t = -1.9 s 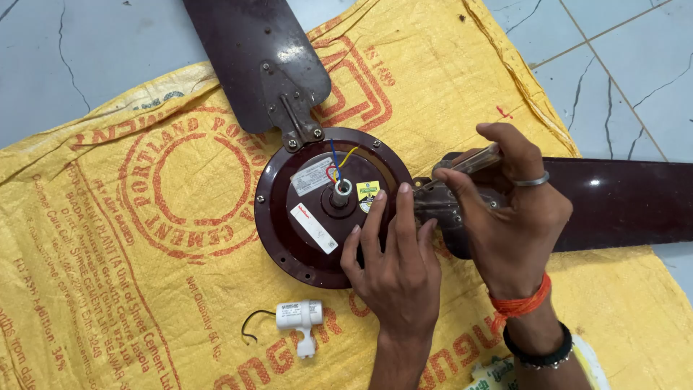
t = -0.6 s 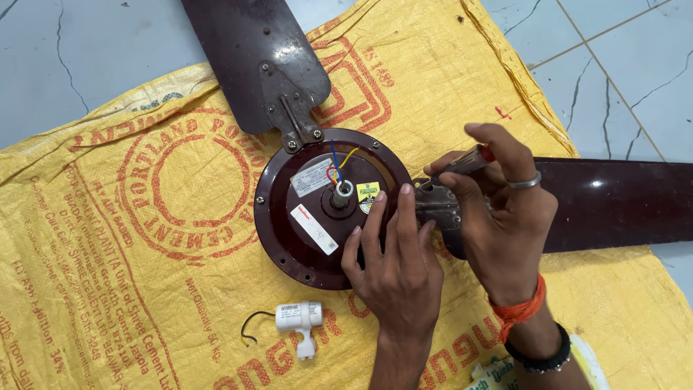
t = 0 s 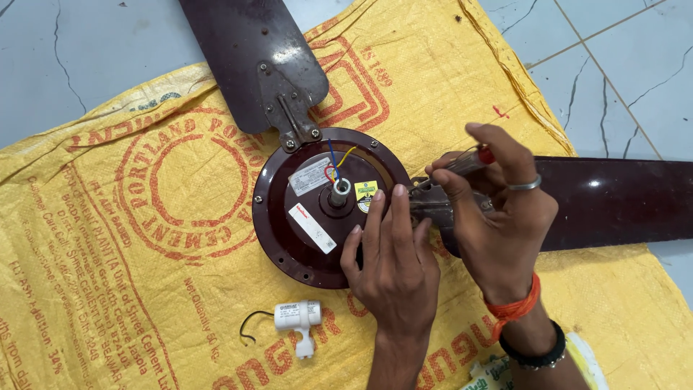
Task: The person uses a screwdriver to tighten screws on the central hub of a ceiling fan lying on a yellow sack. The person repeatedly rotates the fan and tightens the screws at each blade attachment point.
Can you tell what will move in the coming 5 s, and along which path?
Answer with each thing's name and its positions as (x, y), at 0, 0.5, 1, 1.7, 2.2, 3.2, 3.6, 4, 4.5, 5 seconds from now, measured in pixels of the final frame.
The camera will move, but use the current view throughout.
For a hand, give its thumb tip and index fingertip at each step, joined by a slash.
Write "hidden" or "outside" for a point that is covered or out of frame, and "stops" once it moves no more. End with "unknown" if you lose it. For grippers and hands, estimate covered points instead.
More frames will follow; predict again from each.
clear screwdriver with red cap: (463, 164) (492, 168) (451, 200) (440, 208) (440, 210) (440, 214) (439, 218) (440, 217) (430, 268) (414, 318)
dark maroon fan blade: (593, 203) (593, 203) (587, 203) (574, 214) (573, 215) (574, 221) (574, 222) (576, 224) (543, 231) (543, 231)
left hand: (427, 220)/(400, 194) (374, 224)/(381, 207) (392, 221)/(384, 198) (392, 219)/(392, 198) (394, 220)/(393, 200) (395, 218)/(393, 202) (396, 220)/(393, 204) (391, 220)/(390, 206) (301, 251)/(293, 223) (266, 255)/(251, 228)
right hand: (437, 167)/(472, 123) (455, 174)/(466, 136) (419, 251)/(421, 184) (413, 237)/(420, 194) (414, 237)/(419, 196) (414, 238)/(420, 197) (416, 237)/(423, 197) (417, 240)/(420, 193) (419, 271)/(402, 251) (429, 317)/(379, 288)

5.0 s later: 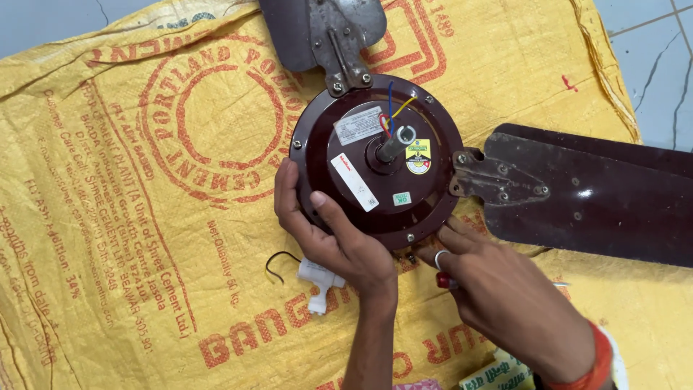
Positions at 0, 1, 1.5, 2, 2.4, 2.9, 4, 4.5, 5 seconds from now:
clear screwdriver with red cap: (449, 282) (430, 270) (428, 271) (469, 268) (465, 240) (459, 228) (494, 208) stops
small metal screw: hidden hidden hidden (425, 257) (426, 228) (428, 223) (449, 190) stops
left hand: (313, 196)/(293, 164) (314, 192)/(291, 164) (317, 191)/(294, 163) (315, 192)/(292, 164) (317, 193)/(292, 163) (386, 201)/(391, 181) (427, 183)/(436, 172) stops
right hand: (466, 282)/(415, 247) (442, 266)/(432, 259) (445, 267)/(433, 262) (460, 262)/(424, 242) (434, 235)/(429, 218) (440, 229)/(437, 210) (457, 192)/(458, 179) (475, 200)/(463, 181) (474, 194)/(464, 182)

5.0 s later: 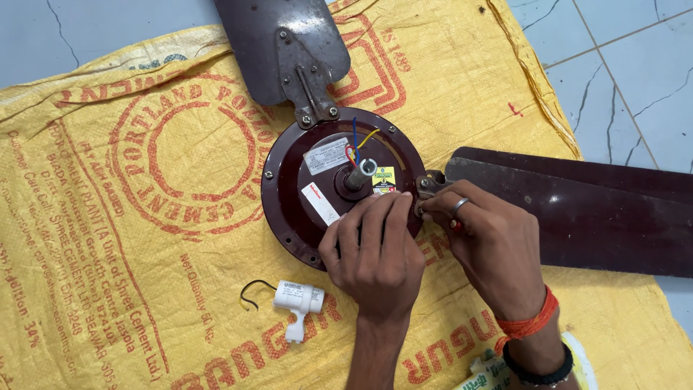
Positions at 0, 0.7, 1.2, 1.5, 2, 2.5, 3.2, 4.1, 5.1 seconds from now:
clear screwdriver with red cap: (459, 226) (462, 226) (455, 223) (454, 221) (453, 220) (520, 209) (512, 209) (474, 192) (463, 194)
left hand: (394, 206)/(403, 195) (392, 207)/(402, 195) (394, 207)/(404, 194) (395, 209)/(405, 195) (394, 209)/(403, 196) (393, 207)/(403, 194) (397, 206)/(405, 198) (400, 207)/(405, 197) (407, 216)/(419, 193)
right hand: (438, 215)/(428, 205) (432, 217)/(428, 205) (425, 217)/(426, 207) (422, 218)/(430, 208) (411, 214)/(432, 206) (531, 205)/(535, 204) (522, 205)/(527, 203) (449, 207)/(493, 144) (431, 209)/(439, 193)

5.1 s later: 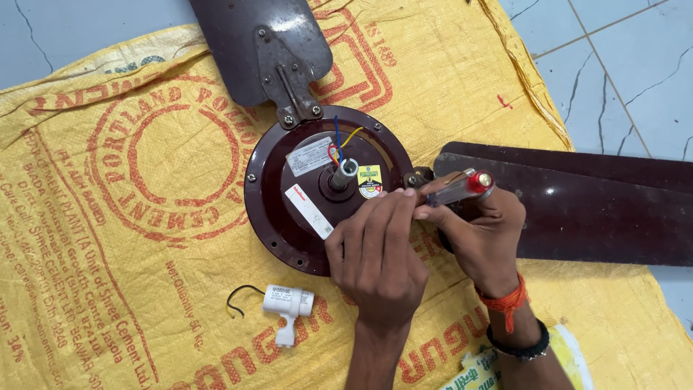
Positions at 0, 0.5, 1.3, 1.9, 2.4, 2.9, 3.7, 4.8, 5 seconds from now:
clear screwdriver with red cap: (453, 190) (453, 191) (448, 183) (446, 182) (445, 185) (445, 190) (443, 182) stops
left hand: (395, 215)/(406, 191) (444, 224)/(449, 205) (380, 219)/(401, 193) (393, 225)/(438, 195) (394, 230)/(442, 195) (395, 227)/(443, 197) (394, 225)/(443, 191) stops
right hand: (421, 206)/(429, 189) (424, 204)/(429, 199) (410, 211)/(419, 200) (419, 207)/(420, 191) (414, 204)/(419, 191) (414, 206)/(420, 195) (414, 204)/(419, 188) (420, 201)/(423, 204) (422, 198)/(425, 204)

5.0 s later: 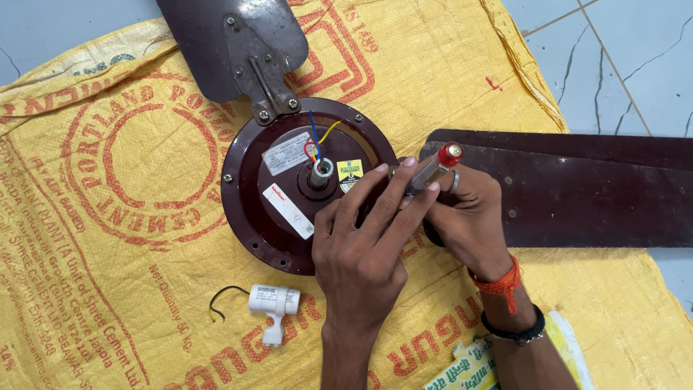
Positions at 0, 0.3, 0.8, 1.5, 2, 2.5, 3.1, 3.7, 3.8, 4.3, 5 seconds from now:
clear screwdriver with red cap: (431, 171) (438, 177) (429, 175) (436, 174) (450, 155) (442, 161) (430, 173) (432, 175) (430, 173) (423, 172) (420, 169)
left hand: (384, 218)/(428, 182) (381, 219)/(429, 187) (381, 222)/(430, 184) (384, 226)/(430, 187) (381, 226)/(433, 187) (382, 226)/(431, 191) (382, 224)/(431, 188) (376, 230)/(429, 189) (377, 226)/(431, 186) stops
right hand: (412, 189)/(416, 196) (408, 193)/(407, 183) (412, 194)/(412, 188) (413, 193)/(413, 177) (416, 186)/(412, 173) (415, 188)/(414, 172) (404, 194)/(408, 182) (413, 190)/(410, 183) (411, 191)/(410, 182) (410, 186)/(412, 185) (409, 187)/(405, 187)

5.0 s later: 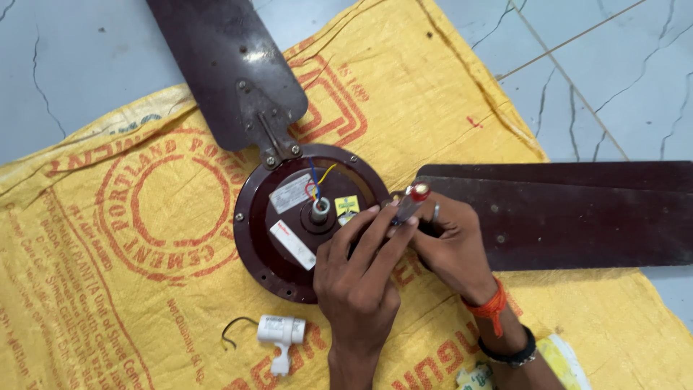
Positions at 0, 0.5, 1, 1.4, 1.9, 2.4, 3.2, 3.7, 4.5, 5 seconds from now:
clear screwdriver with red cap: (408, 205) (387, 205) (385, 208) (391, 207) (436, 188) (435, 185) (419, 192) (416, 196) (429, 200) (433, 182)
left hand: (374, 256)/(405, 219) (400, 236)/(403, 215) (390, 244)/(396, 219) (385, 255)/(401, 219) (364, 256)/(373, 230) (370, 234)/(374, 220) (380, 229)/(372, 218) (385, 231)/(375, 224) (379, 233)/(380, 225) (370, 237)/(375, 224)
right hand: (399, 222)/(395, 221) (393, 219)/(400, 216) (400, 219)/(395, 215) (396, 220)/(397, 220) (400, 214)/(402, 204) (396, 214)/(395, 208) (387, 221)/(392, 213) (384, 222)/(392, 213) (385, 220)/(391, 214) (394, 213)/(397, 203)

